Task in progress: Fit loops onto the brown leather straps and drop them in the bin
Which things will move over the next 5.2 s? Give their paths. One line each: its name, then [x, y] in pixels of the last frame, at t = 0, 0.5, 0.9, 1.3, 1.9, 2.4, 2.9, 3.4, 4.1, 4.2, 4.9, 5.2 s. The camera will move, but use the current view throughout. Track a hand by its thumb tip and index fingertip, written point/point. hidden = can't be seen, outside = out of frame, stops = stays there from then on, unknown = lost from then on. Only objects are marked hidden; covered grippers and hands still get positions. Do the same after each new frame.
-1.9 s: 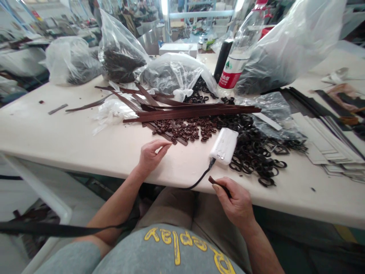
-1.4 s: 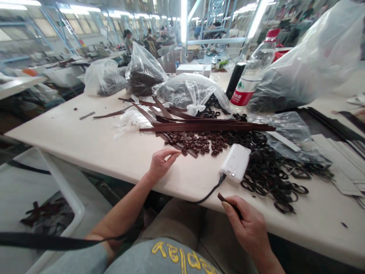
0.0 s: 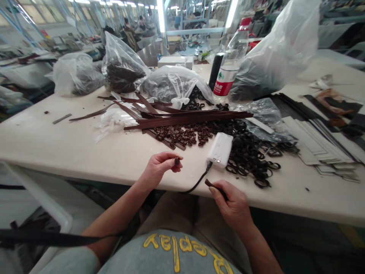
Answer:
brown leather strap: [220, 191] [206, 185] [205, 189] [208, 190] [201, 187] [203, 187] [199, 187] [199, 189] [195, 188] [191, 182] [187, 178] [188, 176]
small brown leather loop: [177, 161] [194, 177] [195, 181] [199, 183] [194, 180] [196, 180] [196, 184] [195, 184] [192, 183] [196, 186] stops
left hand: [178, 160]/[180, 159] [195, 177]/[198, 175] [194, 184]/[201, 179] [200, 187]/[204, 183] [194, 178]/[196, 177] [197, 178]/[199, 178] [197, 181]/[199, 180] [197, 187]/[197, 189] [196, 185]/[195, 182] [200, 192]/[199, 187] [196, 185]/[194, 181] [199, 188]/[196, 185]
right hand: [212, 187]/[212, 190] [201, 184]/[200, 186] [200, 187]/[197, 188] [202, 189]/[201, 194] [198, 189]/[198, 190] [197, 188]/[201, 191] [196, 189]/[195, 196] [194, 193]/[190, 193] [194, 194]/[189, 198] stops

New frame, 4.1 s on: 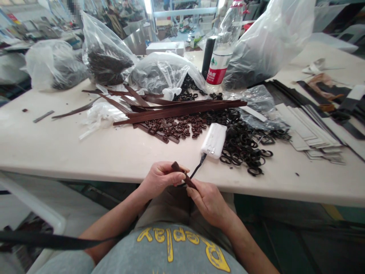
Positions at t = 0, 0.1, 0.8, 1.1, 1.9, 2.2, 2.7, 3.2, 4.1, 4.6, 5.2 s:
brown leather strap: [188, 180] [184, 175] [181, 171] [182, 170] [179, 175] [178, 176] [180, 174] [179, 175] [181, 171] [178, 173] [175, 168]
left hand: [188, 178]/[188, 175] [193, 185]/[193, 180] [188, 178]/[187, 174] [192, 181]/[190, 178] [187, 191]/[189, 178] [187, 191]/[192, 181] [192, 185]/[193, 179] [189, 188]/[192, 184] [190, 180]/[191, 178] [185, 180]/[189, 178] [184, 176]/[188, 173]
right hand: [188, 187]/[183, 191] [188, 186]/[184, 193] [187, 186]/[186, 191] [187, 185]/[185, 190] [184, 190]/[185, 198] [183, 190]/[178, 196] [187, 185]/[183, 188] [184, 191]/[180, 201] [185, 186]/[180, 193] [186, 189]/[180, 195] [186, 186]/[185, 188]

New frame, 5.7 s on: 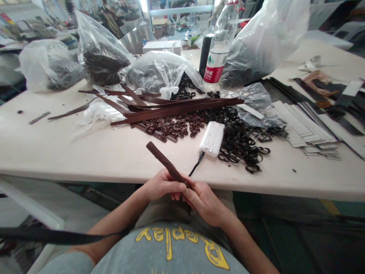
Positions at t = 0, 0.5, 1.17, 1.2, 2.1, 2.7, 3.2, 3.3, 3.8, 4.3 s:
brown leather strap: [173, 171] [174, 169] [173, 167] [173, 167] [172, 167] [172, 167] [172, 166] [169, 164] [170, 161] [166, 166]
small brown leather loop: [185, 183] [187, 180] [186, 179] [186, 179] [186, 178] [185, 179] [186, 178] [183, 177] [184, 173] [183, 178]
left hand: [187, 187]/[193, 186] [191, 185]/[193, 180] [186, 181]/[190, 177] [186, 181]/[190, 177] [188, 179]/[192, 176] [188, 180]/[191, 176] [187, 177]/[189, 175] [185, 175]/[188, 174] [184, 173]/[190, 171] [183, 178]/[186, 175]
right hand: [181, 188]/[172, 192] [187, 189]/[181, 182] [187, 188]/[183, 193] [187, 188]/[182, 193] [183, 187]/[180, 187] [183, 188]/[180, 182] [184, 184]/[180, 182] [182, 183]/[179, 185] [181, 179]/[181, 187] [180, 184]/[177, 185]

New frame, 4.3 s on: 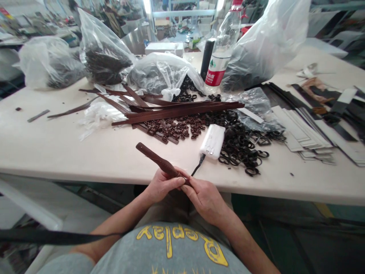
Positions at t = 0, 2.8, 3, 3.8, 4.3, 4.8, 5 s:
brown leather strap: [168, 167] [185, 166] [164, 165] [152, 153] [151, 152] [151, 150] [159, 146]
translucent white plastic sleeve: hidden [122, 136] [125, 139] [141, 156] [139, 154] [147, 163] [139, 153]
left hand: [185, 180]/[187, 177] [138, 155]/[132, 163] [145, 163]/[138, 173] unknown
right hand: [182, 186]/[178, 186] [179, 173]/[175, 176] [158, 161]/[153, 162] [147, 156]/[147, 159] [148, 156]/[145, 159] [152, 155]/[148, 158] [160, 153]/[155, 152]

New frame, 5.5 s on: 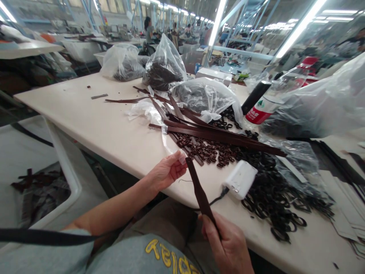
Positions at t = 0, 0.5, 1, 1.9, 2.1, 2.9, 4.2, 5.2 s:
brown leather strap: [206, 207] [196, 198] [189, 188] [173, 177] [173, 180] [178, 184] [186, 190] [192, 207]
translucent white plastic sleeve: [170, 146] [180, 149] [177, 155] [166, 154] [164, 156] [170, 163] [183, 182] [197, 216]
left hand: [181, 149]/[182, 157] [193, 174]/[191, 178] [188, 186]/[191, 187] [179, 183]/[182, 185] [165, 165]/[174, 164] [177, 176]/[181, 177] [185, 172]/[189, 175] [188, 185]/[187, 189]
right hand: [204, 218]/[200, 227] [194, 203]/[191, 215] [192, 202]/[185, 210] [178, 192]/[175, 202] [176, 192]/[174, 202] [185, 195]/[179, 200] [187, 196]/[185, 207] [195, 221]/[194, 227]

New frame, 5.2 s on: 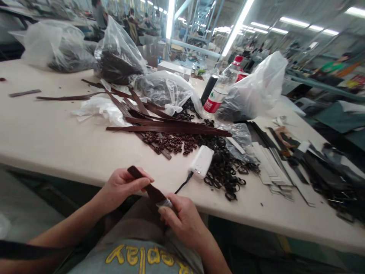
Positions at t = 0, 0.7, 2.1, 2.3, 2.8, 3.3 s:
brown leather strap: [158, 198] [177, 213] [161, 204] [162, 204] [178, 198] [179, 194]
translucent white plastic sleeve: [165, 204] [192, 221] hidden hidden hidden hidden
left hand: [150, 178]/[151, 182] [161, 196]/[153, 205] [161, 208]/[163, 203] [161, 209]/[161, 208] [144, 139]/[144, 138] [147, 139]/[148, 138]
right hand: [164, 209]/[163, 215] [188, 227]/[194, 242] unknown

